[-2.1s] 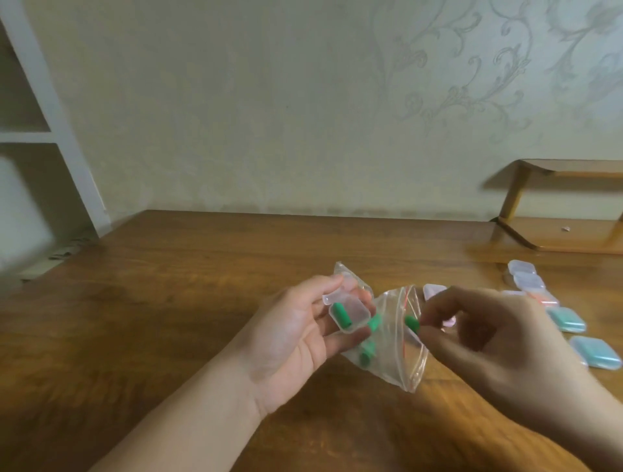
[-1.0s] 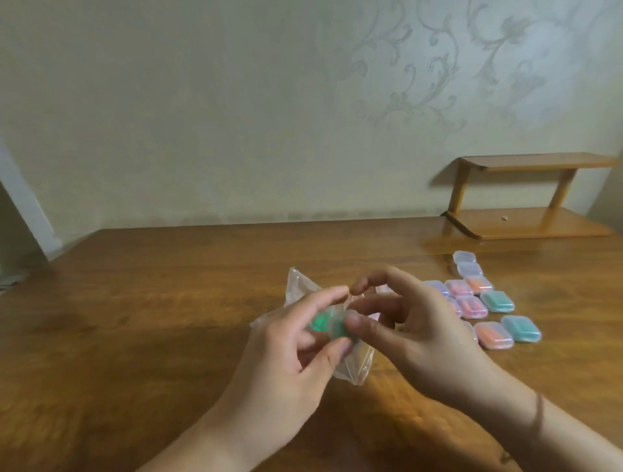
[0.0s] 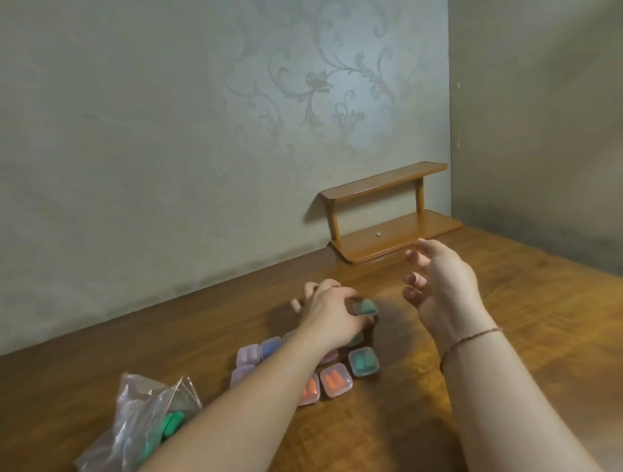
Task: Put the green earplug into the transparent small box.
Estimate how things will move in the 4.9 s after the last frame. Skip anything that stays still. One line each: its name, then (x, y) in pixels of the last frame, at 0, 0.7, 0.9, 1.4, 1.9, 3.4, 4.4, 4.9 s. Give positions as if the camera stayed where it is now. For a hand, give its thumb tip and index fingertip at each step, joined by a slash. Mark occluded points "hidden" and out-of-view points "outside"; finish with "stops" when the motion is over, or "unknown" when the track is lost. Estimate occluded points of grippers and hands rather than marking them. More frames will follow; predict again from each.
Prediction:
small transparent box: (332, 299) (330, 290) (274, 308) (92, 462) (93, 465) outside (67, 427) (81, 432)
left hand: (374, 310)/(362, 291) (334, 277)/(330, 270) (274, 296)/(280, 293) outside/(111, 434) (22, 452)/(128, 427) outside/(169, 449) (14, 418)/(84, 396) (30, 416)/(97, 399)
right hand: (416, 245)/(412, 248) (360, 259)/(362, 238) (274, 301)/(269, 289) (106, 462)/(103, 456) outside/(58, 450) (98, 458)/(124, 450) outside (126, 466)/(154, 466)

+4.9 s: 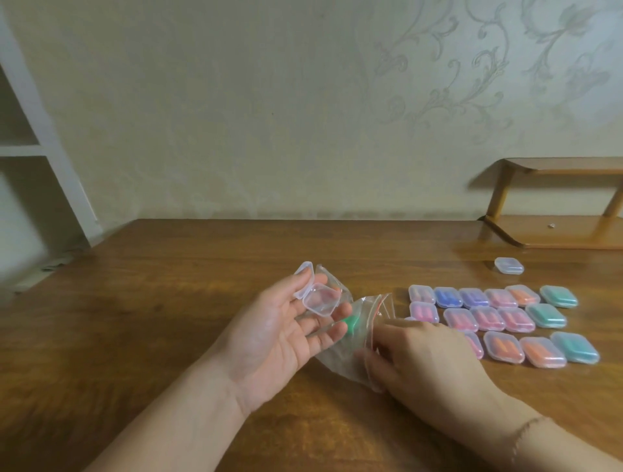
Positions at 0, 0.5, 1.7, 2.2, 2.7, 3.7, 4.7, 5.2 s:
small transparent box: (320, 299) (356, 324) (312, 300) (318, 304) (325, 309) (368, 342) (420, 305) (601, 309)
clear zip plastic bag: (352, 336) (352, 336) (352, 336) (355, 338) (362, 358) (400, 350) stops
green foam earplug: hidden (360, 325) (312, 303) (317, 308) (324, 313) (367, 347) (413, 307) (592, 310)
green foam earplug: hidden hidden hidden hidden hidden (381, 324) (411, 303) (578, 310)
left hand: (316, 268)/(334, 277) (351, 292)/(382, 304) (299, 267)/(324, 282) (306, 271)/(328, 285) (316, 275)/(334, 289) (362, 302)/(389, 312) (443, 337)/(436, 279) outside/(614, 286)
right hand: (358, 341)/(377, 352) (360, 334)/(372, 332) (366, 347)/(367, 336) (373, 348)/(371, 332) (366, 363)/(357, 333) (381, 351)/(385, 329) (426, 303)/(452, 294) outside

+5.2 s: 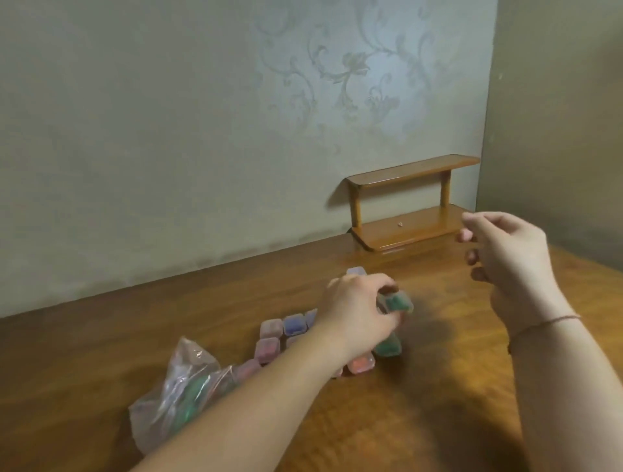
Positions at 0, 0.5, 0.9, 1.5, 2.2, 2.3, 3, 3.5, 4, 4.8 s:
small transparent box: (356, 272) (358, 272) (359, 272) (304, 287) (130, 416) (115, 419) (143, 432) (145, 434) (125, 457) (143, 380)
clear zip plastic bag: (180, 394) (180, 394) (180, 394) (180, 394) (180, 394) (180, 394) (180, 394) (180, 394) (180, 394) (138, 461)
left hand: (407, 309)/(401, 281) (405, 294)/(397, 283) (362, 280)/(368, 262) (312, 308)/(296, 249) (81, 450)/(171, 370) outside/(157, 390) outside/(163, 420) outside/(174, 420) outside/(176, 423) (134, 376)/(151, 357)
right hand: (466, 213)/(456, 221) (455, 224)/(448, 227) (456, 229)/(449, 231) (302, 272)/(298, 283) (154, 391)/(152, 380) (158, 418)/(171, 407) (169, 421)/(183, 427) (159, 438)/(179, 439) (123, 419)/(135, 407) (147, 448)/(181, 428)

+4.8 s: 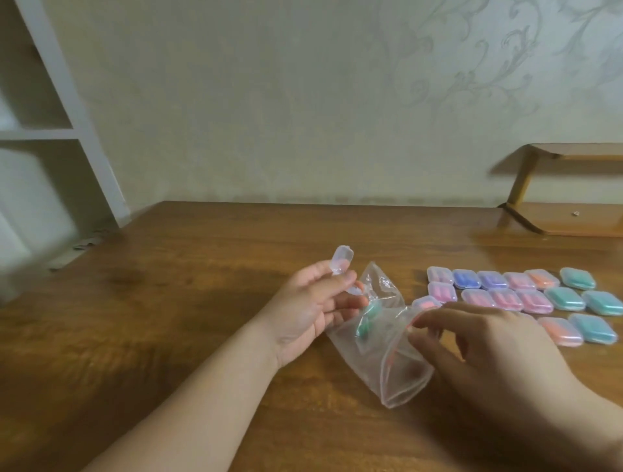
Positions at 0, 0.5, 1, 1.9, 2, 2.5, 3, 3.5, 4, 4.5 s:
small transparent box: (348, 279) (349, 283) (348, 289) (356, 285) (368, 288) (391, 303) (398, 305) (400, 303) (362, 290) (350, 282)
clear zip plastic bag: (382, 341) (384, 334) (384, 331) (416, 352) (416, 352) (416, 352) (416, 352) (416, 352) (416, 352) (389, 336)
green foam earplug: hidden hidden hidden (466, 283) (456, 290) (387, 306) (396, 307) (397, 303) (360, 294) (350, 286)
left hand: (360, 272)/(354, 263) (357, 272)/(356, 270) (357, 279)/(357, 275) (365, 258)/(374, 261) (365, 255)/(382, 266) (394, 279)/(418, 276) (395, 273)/(417, 268) (395, 274)/(420, 270) (365, 258)/(369, 261) (360, 257)/(354, 256)
right hand: (413, 332)/(407, 330) (398, 367)/(408, 377) (403, 372)/(408, 376) (450, 292)/(439, 283) (443, 292)/(422, 279) (399, 317)/(387, 308) (405, 312)/(402, 308) (397, 316)/(398, 310) (428, 313)/(437, 318) (399, 368)/(404, 376)

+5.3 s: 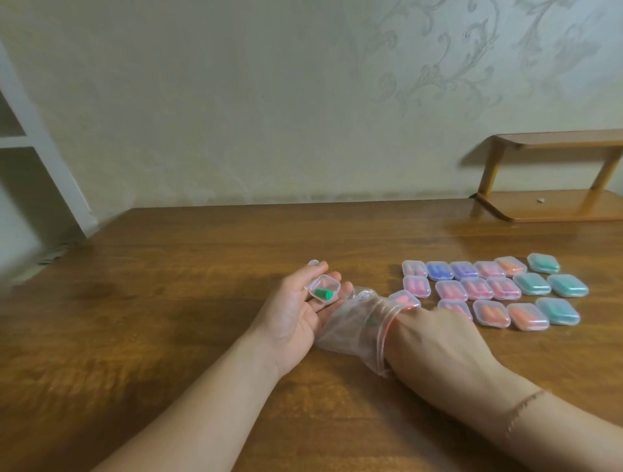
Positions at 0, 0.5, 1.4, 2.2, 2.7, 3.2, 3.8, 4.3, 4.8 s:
small transparent box: (324, 288) (327, 290) (326, 291) (364, 299) (373, 311) (377, 310) (379, 314) (378, 306) (390, 316)
clear zip plastic bag: (358, 328) (363, 328) (362, 325) (390, 352) stops
green foam earplug: (323, 293) (326, 295) (325, 297) (361, 306) (370, 316) (374, 318) (374, 320) (374, 314) (382, 321)
green foam earplug: (373, 309) (380, 310) (374, 310) (407, 280) (374, 295) (377, 303) (385, 311) (385, 307) (395, 315)
left hand: (333, 262)/(328, 263) (335, 262)/(333, 264) (335, 263)/(337, 266) (353, 267)/(375, 274) (356, 264)/(390, 278) (362, 272)/(399, 277) (372, 282)/(400, 282) (386, 296)/(387, 269) (408, 335)/(404, 247)
right hand: (380, 325)/(372, 309) (381, 309)/(397, 314) (379, 311)/(385, 303) (401, 295)/(402, 282) (371, 339)/(358, 303) (372, 337)/(366, 292) (372, 342)/(366, 304) (394, 324)/(374, 297) (395, 317)/(404, 280)

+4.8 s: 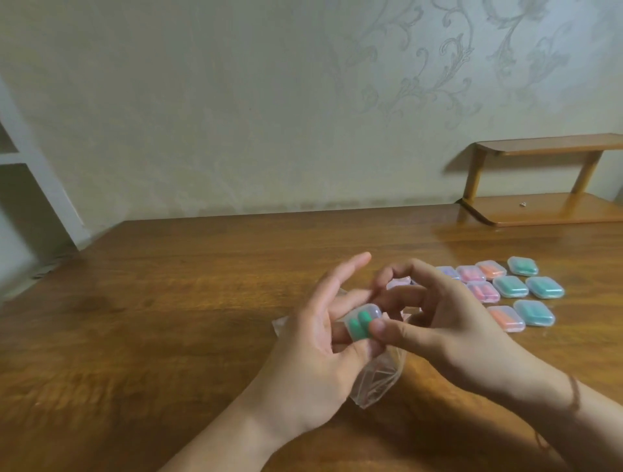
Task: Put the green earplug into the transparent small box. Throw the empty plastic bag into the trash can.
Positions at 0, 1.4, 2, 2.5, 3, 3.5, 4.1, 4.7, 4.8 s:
small transparent box: (363, 322) (570, 314) stops
clear zip plastic bag: (370, 365) (370, 365) (375, 356) (343, 341) (360, 297) (348, 277) (382, 295) (382, 312) (387, 307)
green foam earplug: (356, 328) (563, 315) stops
green foam earplug: (367, 321) (575, 314) stops
left hand: (382, 340)/(376, 256) (551, 323)/(534, 288) (411, 330)/(408, 310) (325, 270)/(323, 268) (303, 249)/(315, 260) (272, 235)/(289, 248) (353, 278)/(363, 281) (327, 260)/(347, 278) (353, 274)/(353, 283)
right hand: (368, 324)/(377, 287) (566, 297)/(570, 292) (460, 343)/(439, 306) (412, 347)/(401, 299) (420, 261)/(418, 245) (402, 283)/(402, 287) (439, 238)/(425, 231) (442, 259)/(429, 298) (409, 289)/(418, 275)

